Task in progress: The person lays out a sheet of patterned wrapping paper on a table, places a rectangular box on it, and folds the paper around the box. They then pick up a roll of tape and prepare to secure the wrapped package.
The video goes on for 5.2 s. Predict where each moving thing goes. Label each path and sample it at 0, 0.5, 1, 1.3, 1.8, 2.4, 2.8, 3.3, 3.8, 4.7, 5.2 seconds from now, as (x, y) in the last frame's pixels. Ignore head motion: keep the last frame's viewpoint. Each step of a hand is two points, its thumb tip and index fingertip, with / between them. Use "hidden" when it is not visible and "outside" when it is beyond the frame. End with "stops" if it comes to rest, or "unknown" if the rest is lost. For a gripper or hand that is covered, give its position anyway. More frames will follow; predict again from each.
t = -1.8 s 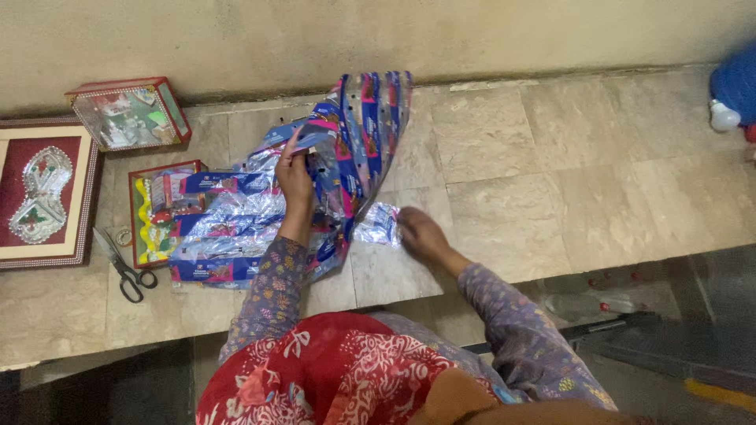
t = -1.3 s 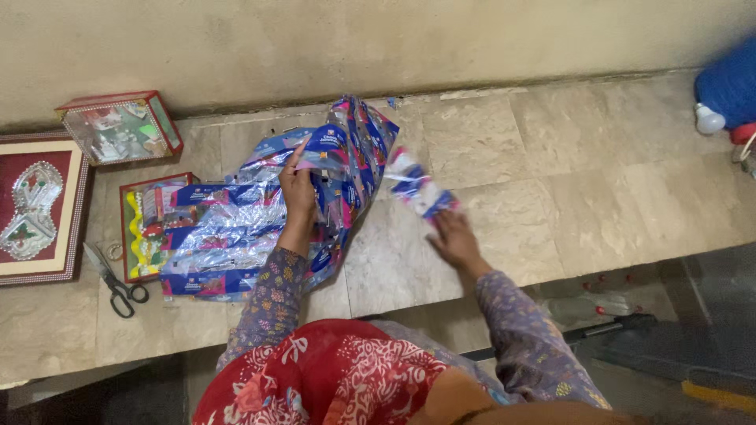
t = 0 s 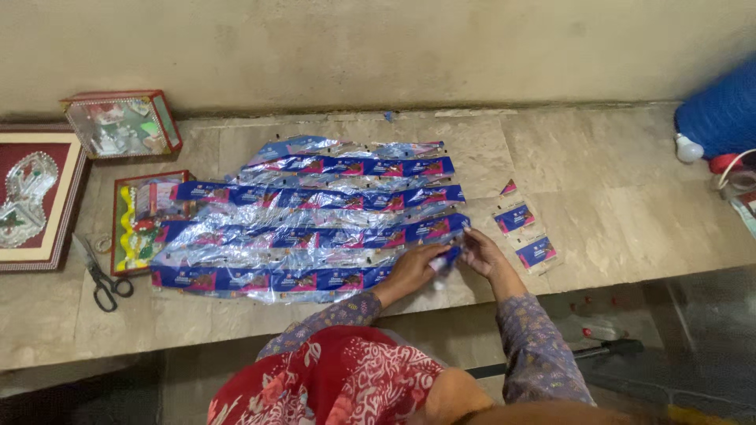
large blue patterned wrapping sheet: (319, 221) (345, 224) (347, 225) (349, 223) (354, 227) (354, 228) (355, 227) (354, 226) (356, 227) (344, 221) (345, 222)
left hand: (437, 267)/(448, 246) (377, 275)/(375, 250) (238, 247)/(230, 229) (207, 232)/(197, 215) (213, 214)/(205, 195) (214, 216)/(209, 206) (243, 214)/(245, 212) (224, 200)/(223, 190) (222, 184)/(225, 182) (191, 146)/(193, 138) (189, 181)/(193, 169)
right hand: (466, 227)/(459, 229) (482, 224)/(485, 223) (415, 233)/(431, 216) (320, 258)/(326, 233) (266, 259)/(278, 233) (258, 258)/(270, 232) (258, 257)/(270, 231) (259, 257)/(270, 231) (260, 257)/(274, 232) (273, 252)/(285, 230) (262, 261)/(271, 235)

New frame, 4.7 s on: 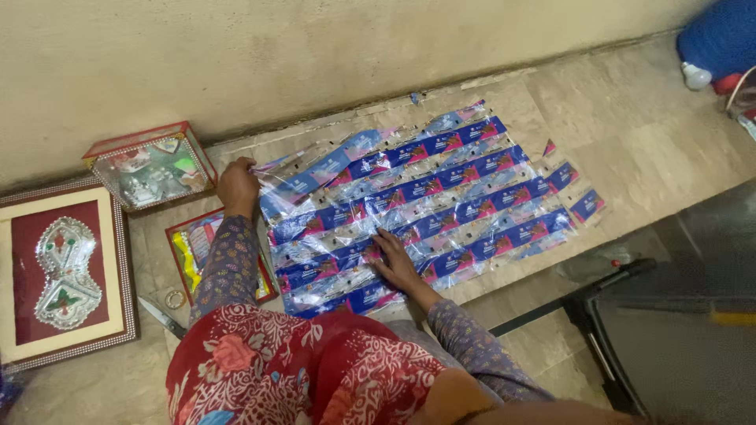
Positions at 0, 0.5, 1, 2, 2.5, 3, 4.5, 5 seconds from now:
narrow wrapping sheet offcut: (569, 184) (569, 184) (569, 184) (569, 184) (569, 184) (577, 163) (612, 167) (612, 167)
left hand: (253, 170)/(252, 161) (258, 208)/(258, 194) (274, 223)/(261, 206) (306, 245)/(291, 218) (314, 245)/(297, 220) (392, 244)/(373, 224) (438, 234)/(411, 211) (442, 234)/(415, 213)
right hand: (371, 260)/(374, 235) (364, 271)/(364, 243) (365, 273)/(363, 249) (388, 273)/(387, 252) (474, 229)/(476, 210) (578, 166)/(581, 156) (531, 195)/(540, 174) (528, 197)/(536, 174)

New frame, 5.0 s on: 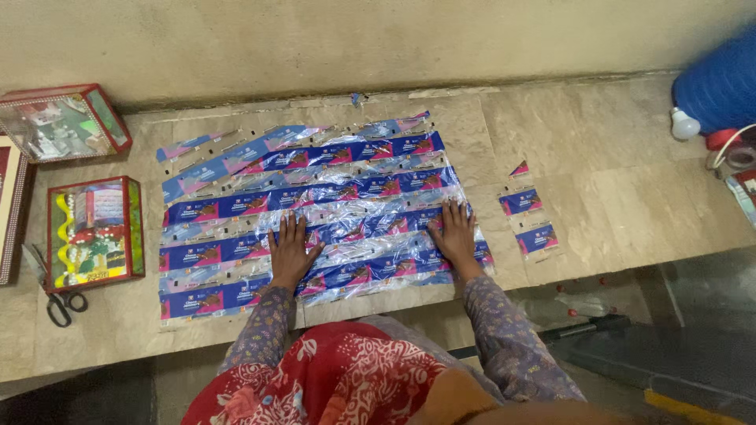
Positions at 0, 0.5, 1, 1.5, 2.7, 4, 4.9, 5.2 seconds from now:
left hand: (323, 243)/(301, 216) (323, 246)/(300, 217) (313, 262)/(292, 237) (303, 265)/(279, 238) (179, 312)/(164, 314) (172, 306)/(168, 315) (175, 314)/(176, 316) (176, 315)/(174, 315)
right hand: (429, 224)/(446, 201) (433, 223)/(450, 202) (434, 248)/(446, 223) (452, 237)/(464, 220) (483, 244)/(487, 249) (494, 248)/(492, 247) (493, 257)/(494, 259) (493, 261)/(495, 260)

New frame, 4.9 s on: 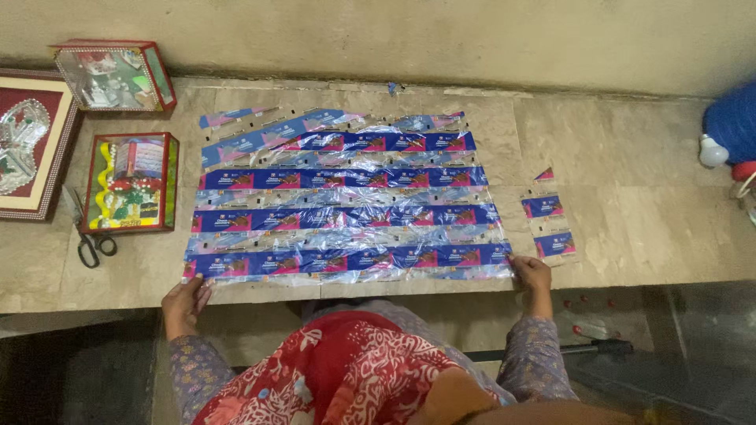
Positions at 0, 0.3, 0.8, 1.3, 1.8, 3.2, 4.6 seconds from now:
left hand: (200, 272)/(200, 275) (201, 273)/(199, 273) (219, 245)/(180, 231) (298, 228)/(286, 199) (292, 220)/(282, 191) (333, 167)/(326, 138) (329, 171)/(318, 143)
right hand: (511, 256)/(511, 257) (510, 259)/(512, 259) (487, 242)/(501, 232) (358, 251)/(368, 225) (348, 242)/(363, 216) (414, 156)/(432, 142) (380, 103)/(390, 93)

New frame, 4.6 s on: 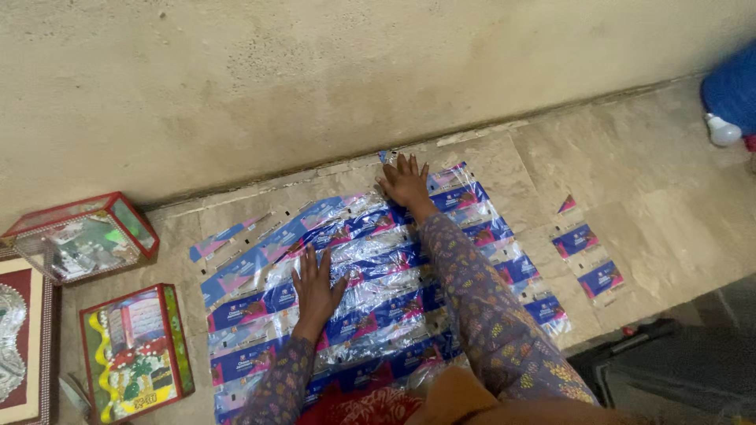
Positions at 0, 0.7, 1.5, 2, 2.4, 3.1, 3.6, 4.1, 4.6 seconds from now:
narrow wrapping sheet offcut: (582, 248) (582, 248) (582, 243) (611, 250) (602, 242) stops
left hand: (347, 277)/(327, 250) (355, 286)/(333, 259) (361, 317)/(336, 292) (357, 347)/(332, 327) (360, 355)/(337, 333) (354, 360)/(337, 339) (324, 367)/(302, 345) (187, 390)/(150, 383) (94, 396)/(47, 397)
right hand: (378, 181)/(384, 165) (401, 179)/(411, 159) (555, 259)/(569, 248) (591, 256)/(601, 246) (514, 294)/(517, 272) (493, 317)/(497, 290) (480, 318)/(485, 294) (354, 333)/(352, 308) (225, 373)/(220, 343)

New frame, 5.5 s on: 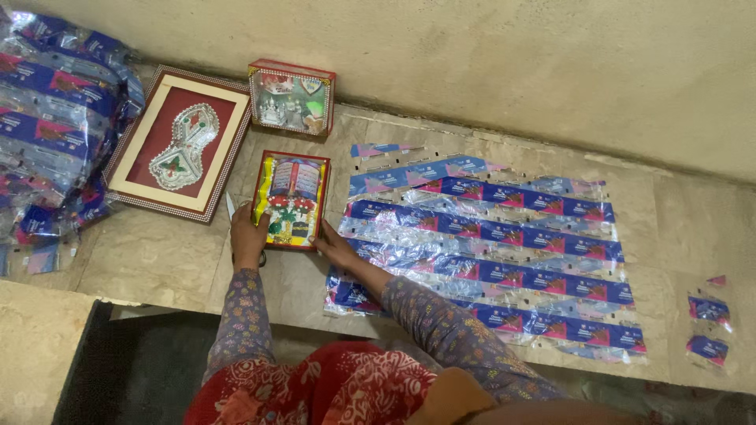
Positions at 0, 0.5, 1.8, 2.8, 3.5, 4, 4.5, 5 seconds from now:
red display box with yellow decoration and brown back: (291, 201) (291, 199) (391, 205) (473, 231) (481, 224) (476, 236) (490, 259) (510, 270)
left hand: (268, 213)/(252, 200) (270, 213)/(255, 200) (354, 225)/(346, 207) (452, 260)/(440, 228) (475, 250)/(459, 225) (457, 242)/(454, 222) (470, 253)/(473, 238) (494, 262)/(491, 249)
right hand: (309, 238)/(319, 214) (311, 243)/(314, 213) (421, 233)/(424, 216) (476, 266)/(516, 236) (462, 281)/(490, 251) (462, 299)/(483, 270) (549, 281)/(541, 266) (566, 287)/(548, 274)

